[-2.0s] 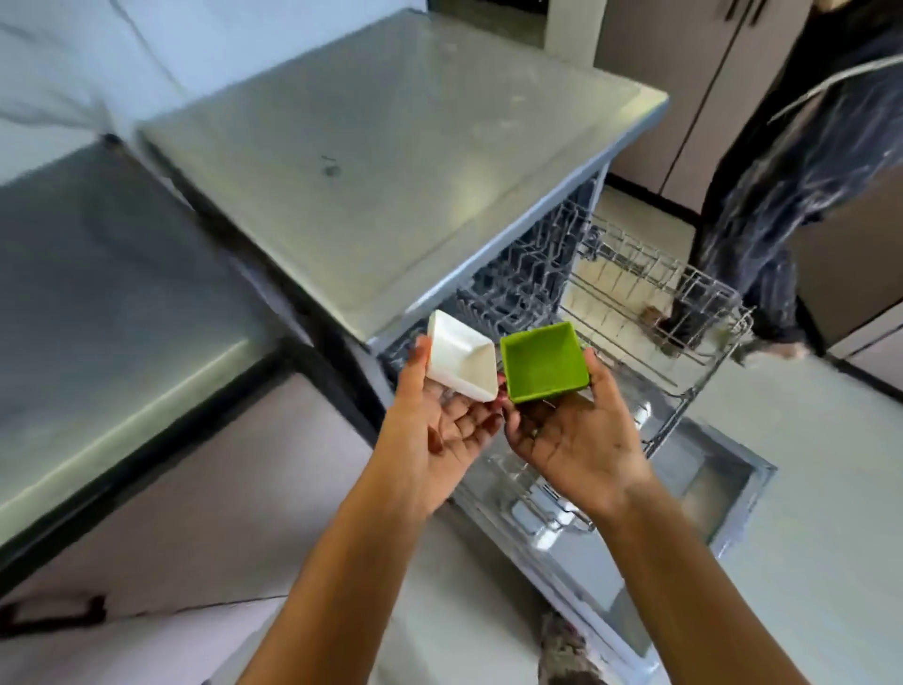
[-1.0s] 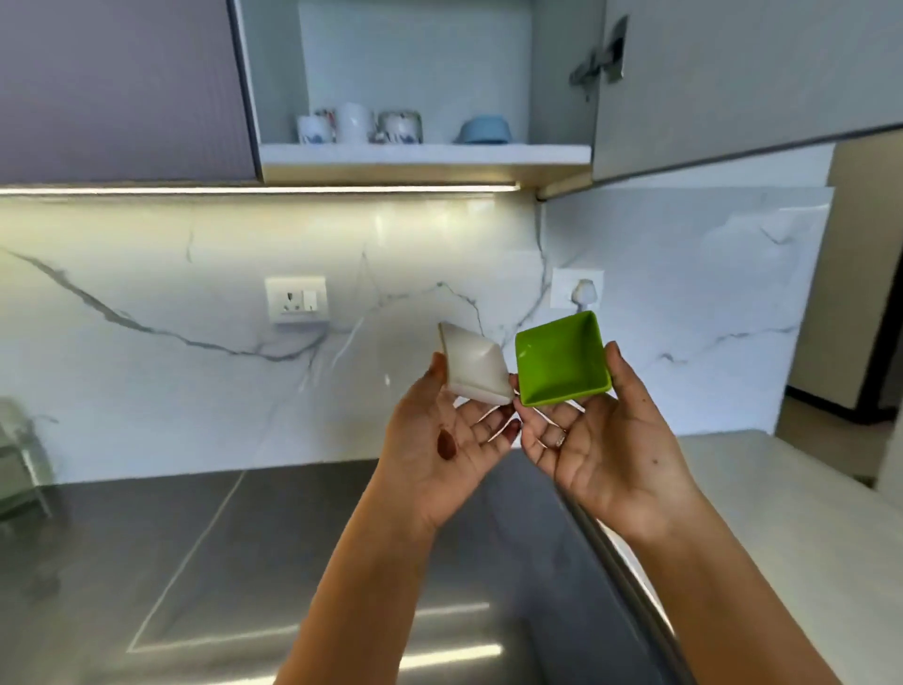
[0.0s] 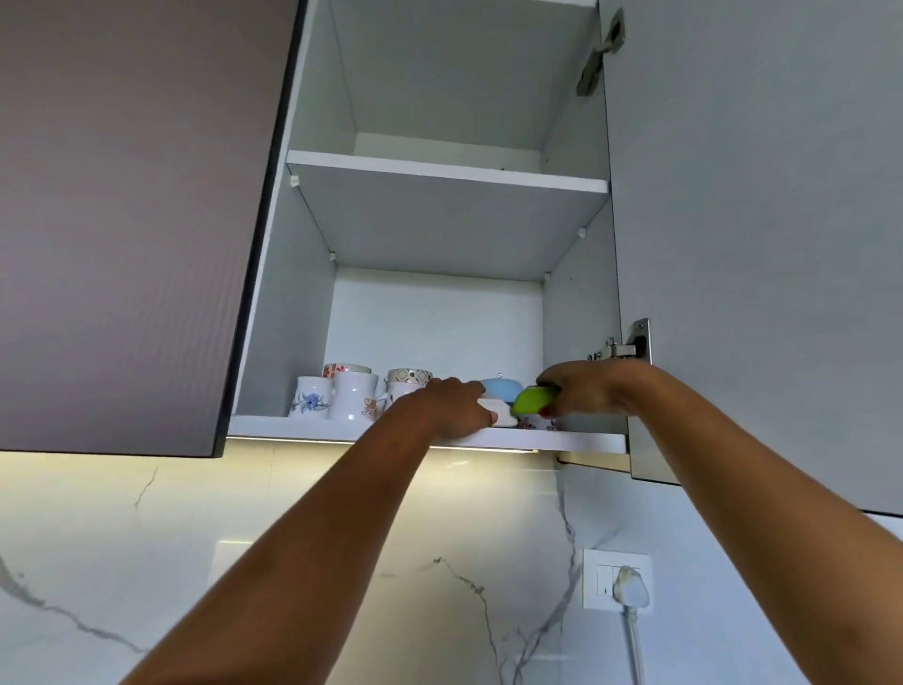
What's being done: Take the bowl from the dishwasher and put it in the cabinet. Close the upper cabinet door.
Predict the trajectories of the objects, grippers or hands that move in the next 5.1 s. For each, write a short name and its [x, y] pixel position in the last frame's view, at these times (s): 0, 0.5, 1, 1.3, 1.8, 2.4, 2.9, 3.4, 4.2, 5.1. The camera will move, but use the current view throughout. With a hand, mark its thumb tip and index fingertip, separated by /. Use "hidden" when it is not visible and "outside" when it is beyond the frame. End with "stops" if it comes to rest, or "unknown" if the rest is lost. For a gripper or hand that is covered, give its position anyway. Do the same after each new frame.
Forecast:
small green square bowl: [533, 401] [541, 417] [530, 419] [530, 418] [528, 419] [531, 421] [554, 421] [562, 421] stops
cabinet door with a paper drawing: [769, 240] [769, 240] [769, 240] [769, 240] [769, 240] [769, 240] [769, 240] [769, 240] [769, 240] [820, 81]
left hand: [495, 413]/[481, 392] [476, 415]/[485, 408] [476, 412]/[484, 399] [476, 410]/[484, 396] [474, 413]/[482, 399] [462, 406]/[486, 411] [474, 423]/[482, 410] [606, 498]/[595, 459] unknown
right hand: [543, 412]/[544, 401] [565, 426]/[527, 410] [544, 412]/[530, 411] [544, 415]/[538, 412] [543, 416]/[548, 408] [545, 409]/[546, 413] [565, 446]/[593, 401] [702, 481]/[744, 419] unknown

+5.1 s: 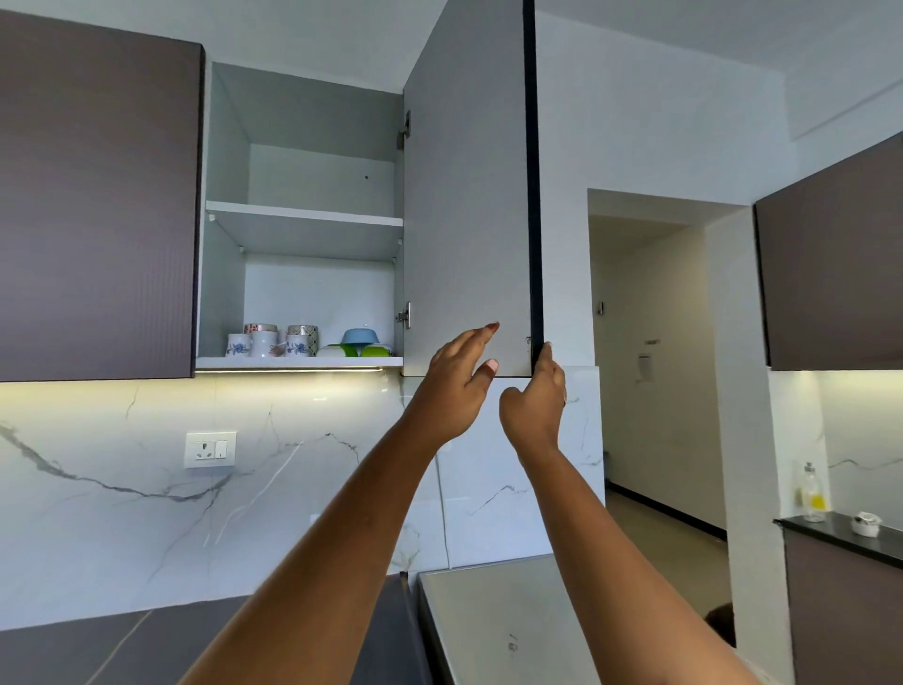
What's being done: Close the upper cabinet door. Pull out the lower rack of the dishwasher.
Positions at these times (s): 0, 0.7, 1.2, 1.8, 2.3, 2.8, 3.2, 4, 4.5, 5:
cabinet door with a paper drawing: [468, 198] [337, 215] [283, 238] [281, 257] [285, 269] [287, 276] [287, 348] hidden hidden hidden
left hand: [493, 357]/[494, 319] [279, 335]/[256, 294] [175, 350]/[163, 321] [220, 377]/[193, 351] [230, 389]/[197, 351] [233, 400]/[195, 350] [335, 501]/[317, 468] outside outside outside
right hand: [518, 396]/[550, 344] [309, 402]/[294, 356] [298, 395]/[289, 345] [294, 402]/[279, 358] [296, 404]/[280, 361] [291, 407]/[281, 363] [340, 507]/[356, 464] outside outside outside

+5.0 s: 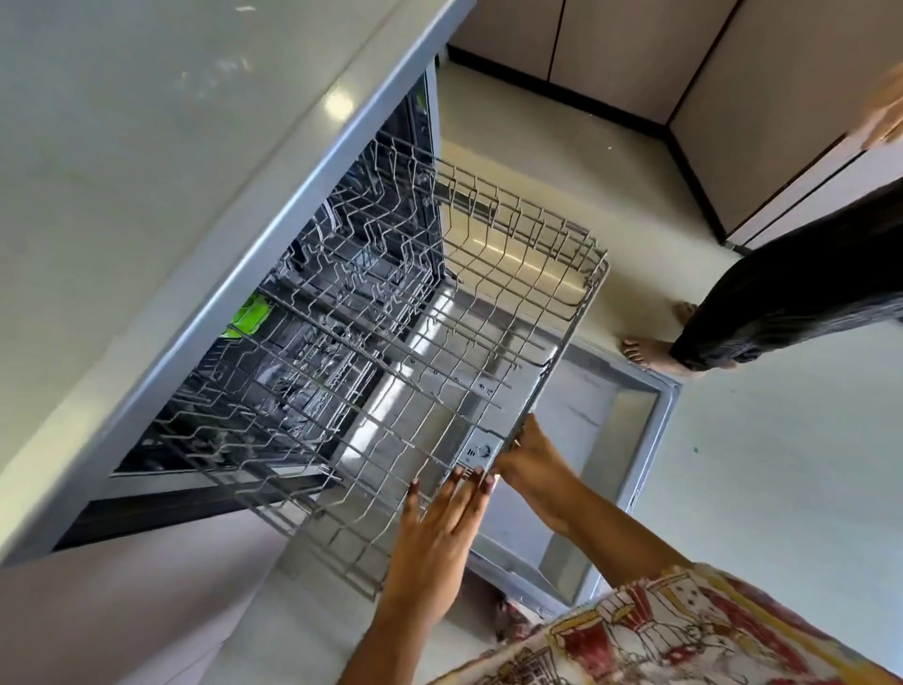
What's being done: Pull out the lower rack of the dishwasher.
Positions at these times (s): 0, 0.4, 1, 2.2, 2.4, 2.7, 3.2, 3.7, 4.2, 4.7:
upper wire dishwasher rack: [395, 360] [338, 322] [304, 318] [276, 297] [274, 290] [273, 281] [255, 294] stops
lower wire dishwasher rack: hidden hidden hidden [338, 348] [338, 348] [338, 348] [338, 348] [311, 341] [351, 352] [385, 376]
left hand: [449, 559]/[483, 470] [369, 491]/[396, 424] [315, 440]/[334, 392] [265, 397]/[272, 344] [280, 365]/[271, 331] [284, 360]/[281, 320] [339, 403]/[343, 362] [351, 417]/[329, 394] [406, 441]/[384, 413] [455, 471]/[428, 444]
right hand: [479, 477]/[502, 408] [415, 430]/[443, 359] [360, 403]/[386, 334] [327, 365]/[328, 292] [342, 357]/[336, 293] [344, 359]/[324, 292] [368, 368]/[341, 334] [361, 367]/[344, 345] [404, 385]/[388, 368] [458, 427]/[442, 406]

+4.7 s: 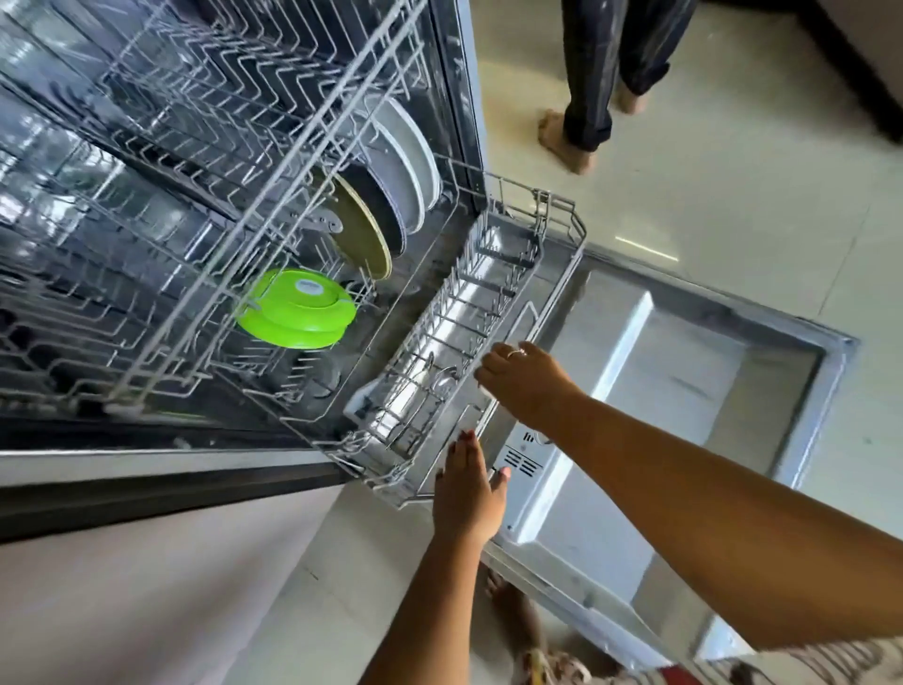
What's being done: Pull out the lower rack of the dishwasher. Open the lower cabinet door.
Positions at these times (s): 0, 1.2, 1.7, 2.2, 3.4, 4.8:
lower wire dishwasher rack: [388, 318] [545, 384] [544, 389] [549, 398] stops
cabinet door with a black handle: [141, 593] [141, 593] [141, 593] [141, 593] [141, 593] [36, 644]
left hand: [503, 463]/[465, 424] [705, 504]/[707, 491] [728, 519]/[731, 512] [542, 446]/[538, 445] [184, 683]/[189, 648] unknown
right hand: [507, 399]/[483, 370] [742, 484]/[716, 477] [748, 509]/[732, 496] [642, 462]/[631, 460] [257, 608]/[237, 591] outside

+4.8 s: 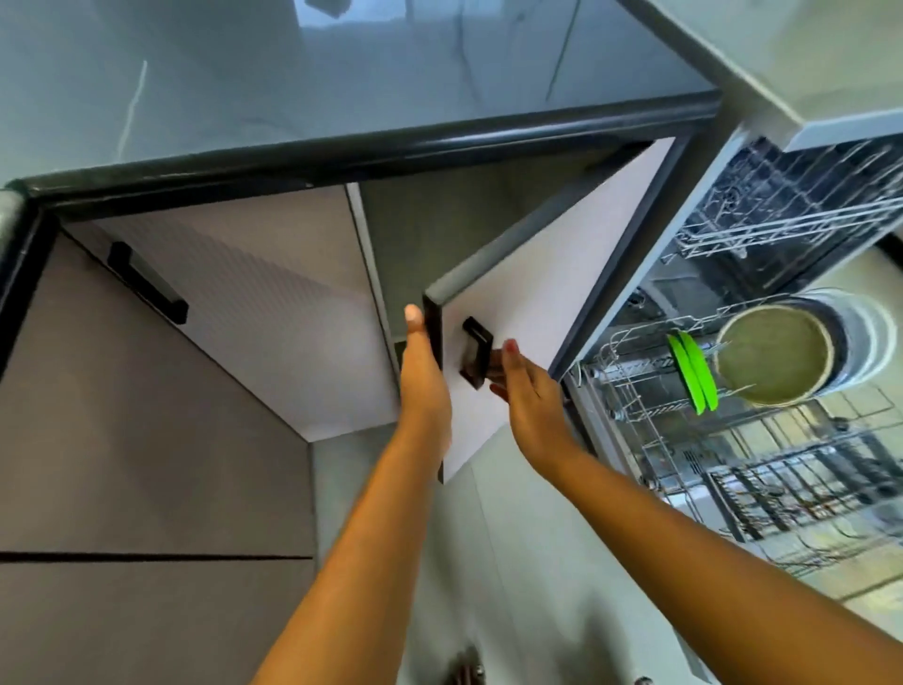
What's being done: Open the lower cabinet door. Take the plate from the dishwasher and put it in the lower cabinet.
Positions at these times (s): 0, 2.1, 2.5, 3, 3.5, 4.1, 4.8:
cabinet door with a black handle: [536, 297] [524, 360] stops
tan speckled plate: [772, 354] [772, 354] [772, 354] [778, 353] [744, 356] [728, 352] [807, 449]
black speckled plate: [825, 332] [825, 332] [825, 332] [826, 330] [822, 332] [827, 344] outside
left hand: [418, 288]/[438, 316] [788, 469]/[774, 479] [830, 371]/[800, 387] [821, 333]/[818, 333] [802, 341]/[786, 337] [739, 332]/[742, 326] [847, 421]/[826, 434]
right hand: [501, 345]/[472, 355] outside/[873, 417] outside/[883, 398] [842, 370]/[835, 360] [844, 368]/[824, 342] [860, 343]/[866, 342] outside

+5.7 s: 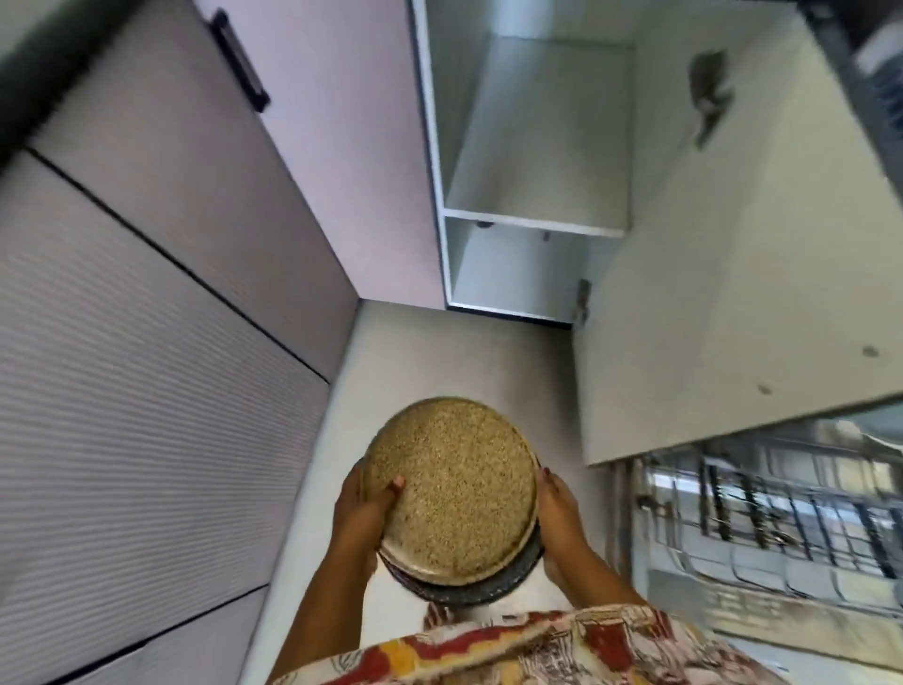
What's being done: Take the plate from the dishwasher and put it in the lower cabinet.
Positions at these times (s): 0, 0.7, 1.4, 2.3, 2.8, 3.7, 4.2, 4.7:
tan speckled plate: [450, 489] [405, 239] [554, 167] [602, 96] [500, 153] [502, 113] [516, 91] [518, 84]
black speckled plate: [466, 582] [448, 331] [479, 137] [609, 98] [564, 162] [566, 121] [581, 87] [582, 82]
left hand: [410, 474]/[381, 455] [385, 264]/[381, 235] [518, 212]/[531, 183] [580, 133]/[581, 108] [524, 179]/[484, 173] [515, 179]/[505, 148] [524, 145]/[512, 109] [534, 140]/[508, 97]
right hand: [535, 467]/[519, 475] [513, 291]/[499, 301] [588, 190]/[583, 181] [602, 100]/[611, 96] [534, 218]/[553, 189] [535, 162]/[531, 147] [553, 135]/[560, 102] [555, 126]/[569, 103]

